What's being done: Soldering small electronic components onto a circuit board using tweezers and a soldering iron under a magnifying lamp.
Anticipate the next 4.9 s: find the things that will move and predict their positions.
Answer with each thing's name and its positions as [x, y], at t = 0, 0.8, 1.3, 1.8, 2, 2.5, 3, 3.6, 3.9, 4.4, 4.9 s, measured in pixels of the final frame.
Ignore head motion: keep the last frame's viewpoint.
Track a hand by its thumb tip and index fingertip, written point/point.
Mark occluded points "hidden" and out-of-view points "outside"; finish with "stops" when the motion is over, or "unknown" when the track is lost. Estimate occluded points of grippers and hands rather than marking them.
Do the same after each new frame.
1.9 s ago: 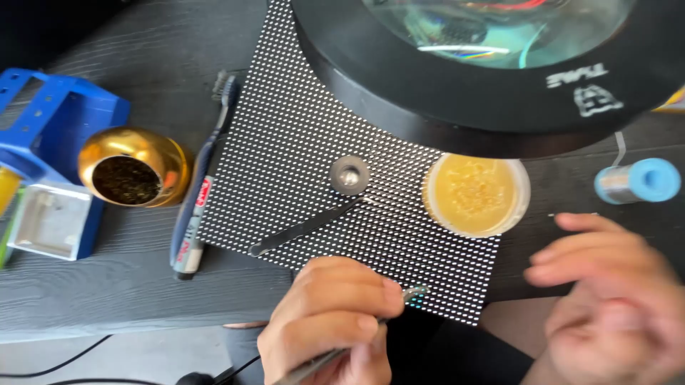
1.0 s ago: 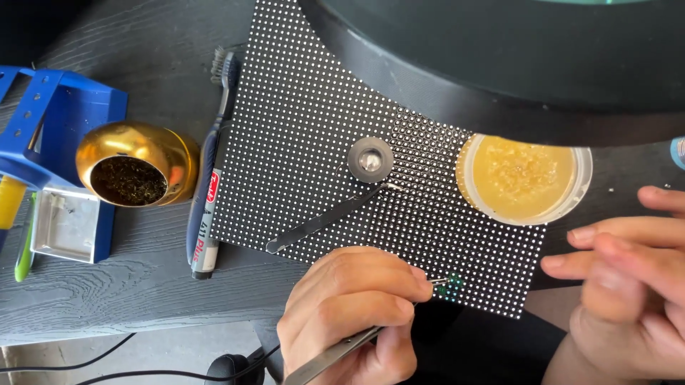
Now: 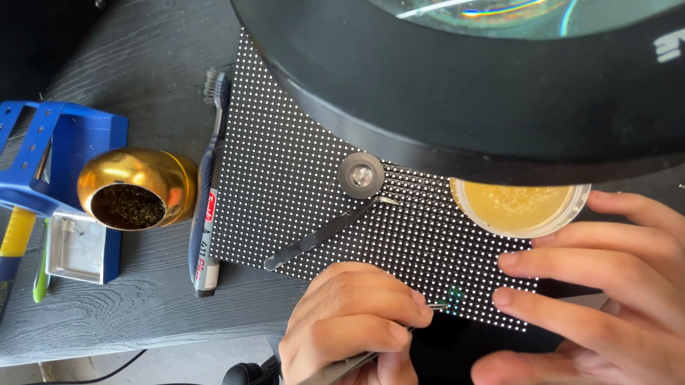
silver curved tweezers: [366, 357] [378, 341] [385, 338] [386, 339] [388, 340] [385, 342] [384, 346] [387, 348] [391, 350] stops
left hand: [398, 335]/[400, 334] [404, 319]/[395, 325] [412, 311]/[399, 322] [410, 317]/[400, 314] [411, 313]/[401, 313] [410, 314]/[400, 317] [407, 316]/[398, 319] [412, 320]/[405, 324] [415, 321]/[408, 325] [416, 323]/[408, 324] [418, 321]/[409, 333]
right hand: [471, 376]/[499, 293] [474, 321]/[490, 289] [478, 323]/[493, 290] [482, 326]/[491, 289] [478, 326]/[494, 289] [479, 325]/[494, 291] [478, 326]/[493, 293] [482, 327]/[496, 291] stops

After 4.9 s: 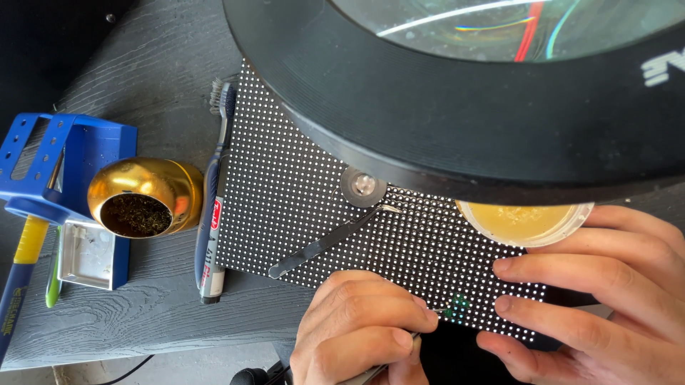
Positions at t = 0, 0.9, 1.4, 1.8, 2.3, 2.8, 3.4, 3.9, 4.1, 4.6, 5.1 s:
silver curved tweezers: [382, 366] outside outside outside outside outside outside outside outside outside outside
round tub of yellow flux: [524, 213] [524, 213] [533, 250] [527, 271] [525, 274] [524, 282] [518, 293] [528, 250] [528, 242] [522, 285] [521, 287]
left hand: [410, 333]/[402, 344] outside outside outside outside outside outside outside outside/[374, 384] outside outside/[435, 377]
right hand: [485, 339]/[498, 302] [513, 284]/[631, 146] [493, 318]/[617, 243] [496, 324]/[595, 275] [492, 313]/[589, 269] [486, 318]/[594, 275] [482, 340]/[582, 275] [495, 307]/[590, 196] [493, 292]/[584, 190] [495, 328]/[582, 246] [499, 332]/[577, 256]

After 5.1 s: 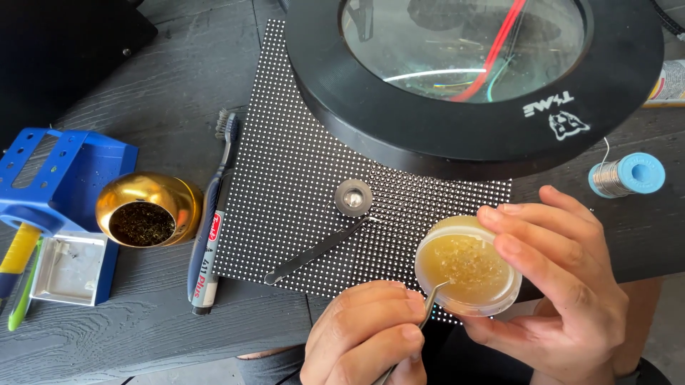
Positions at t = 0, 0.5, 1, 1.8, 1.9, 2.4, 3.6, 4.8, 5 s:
silver curved tweezers: [412, 340] [414, 342] [418, 342] [371, 356] [373, 357] [370, 362] [332, 366] [373, 363] [371, 362]
round tub of yellow flux: [468, 265] [468, 267] [467, 268] [485, 228] stops
left hand: [418, 341]/[412, 331] [420, 347]/[415, 331] [424, 347]/[421, 329] [377, 349]/[378, 345] [377, 351]/[383, 348] [373, 345]/[386, 342] [335, 351]/[339, 348] [374, 350]/[390, 346] [372, 346]/[387, 344]
right hand: [457, 311]/[503, 246] [462, 315]/[502, 246] [462, 318]/[501, 246] [462, 271]/[524, 198] [462, 265]/[524, 196] outside [457, 373]/outside [600, 374]/outside [604, 369]/outside

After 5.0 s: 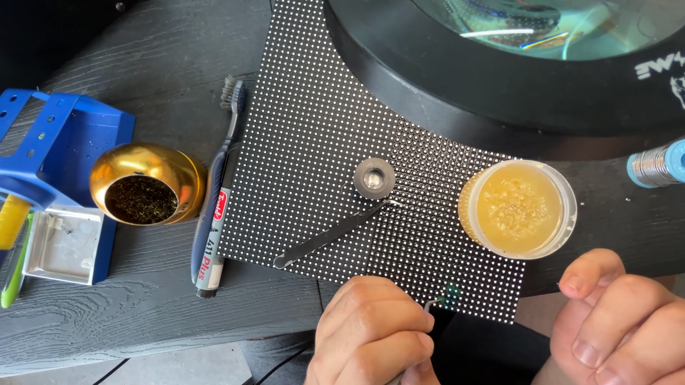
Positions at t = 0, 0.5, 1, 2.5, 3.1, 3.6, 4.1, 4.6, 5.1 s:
silver curved tweezers: [409, 358] [409, 361] [404, 362] [362, 243] [371, 234] stops
light blue spool of solder wire: [661, 165] [661, 165] [661, 165] outside [549, 352] [638, 296] [596, 302] [567, 299] [576, 319]
blue and yellow soldering iron: [11, 222] [11, 222] [11, 222] [11, 222] [11, 222] [11, 222] hidden [352, 379] [382, 346]
left hand: [420, 345]/[429, 339] [424, 341]/[432, 340] [419, 341]/[425, 343] outside unknown
right hand: [661, 372]/outside [651, 366]/outside [653, 369]/outside outside outside outside outside [536, 325]/[557, 326] [529, 302]/[587, 318]

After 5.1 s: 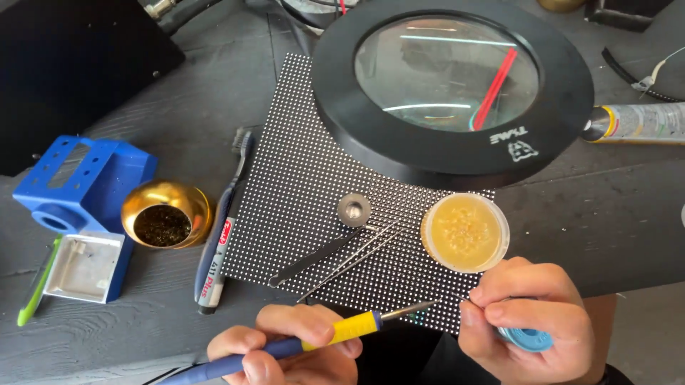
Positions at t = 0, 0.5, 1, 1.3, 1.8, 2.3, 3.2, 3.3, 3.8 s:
light blue spool of solder wire: [526, 335] [541, 340] [537, 338] [534, 336] [532, 335] [529, 336] [538, 336] [541, 335] [542, 332]
blue and yellow soldering iron: [348, 329] [349, 329] [349, 330] [350, 331] [350, 331] [350, 331] [351, 330] [351, 329] [336, 362]
left hand: [247, 362]/[257, 341] [261, 359]/[272, 337] [259, 358]/[274, 337] [262, 360]/[271, 334] [263, 356]/[274, 335] [261, 358]/[273, 334] [265, 355]/[276, 333] [262, 355]/[275, 334] [348, 349]/outside
right hand: [467, 307]/[503, 315] [478, 312]/[510, 320] [475, 314]/[503, 322] [473, 313]/[500, 320] [469, 311]/[495, 318] [468, 314]/[496, 318] [475, 309]/[503, 320] [477, 312]/[503, 319] [486, 311]/[514, 315]

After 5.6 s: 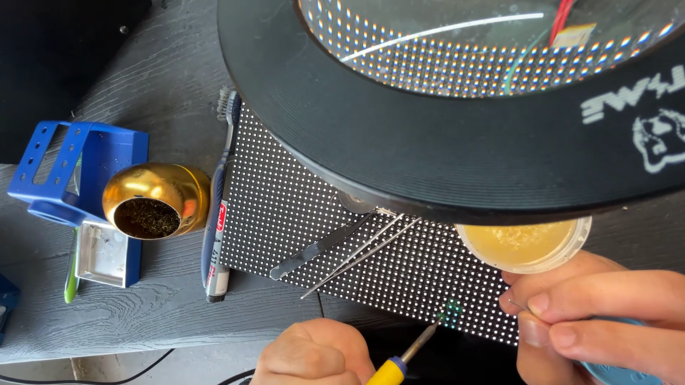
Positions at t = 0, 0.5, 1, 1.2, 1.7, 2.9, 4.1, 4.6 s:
left hand: [333, 345]/outside [342, 330]/outside [352, 336]/outside [356, 331]/outside [365, 338]/outside [371, 368]/outside outside outside
right hand: [550, 354]/[529, 303] [560, 358]/[527, 303] [557, 357]/[524, 309] [559, 362]/[524, 309] [561, 358]/[525, 305] [557, 363]/[522, 306] [554, 363]/[519, 303] [559, 364]/[522, 301]

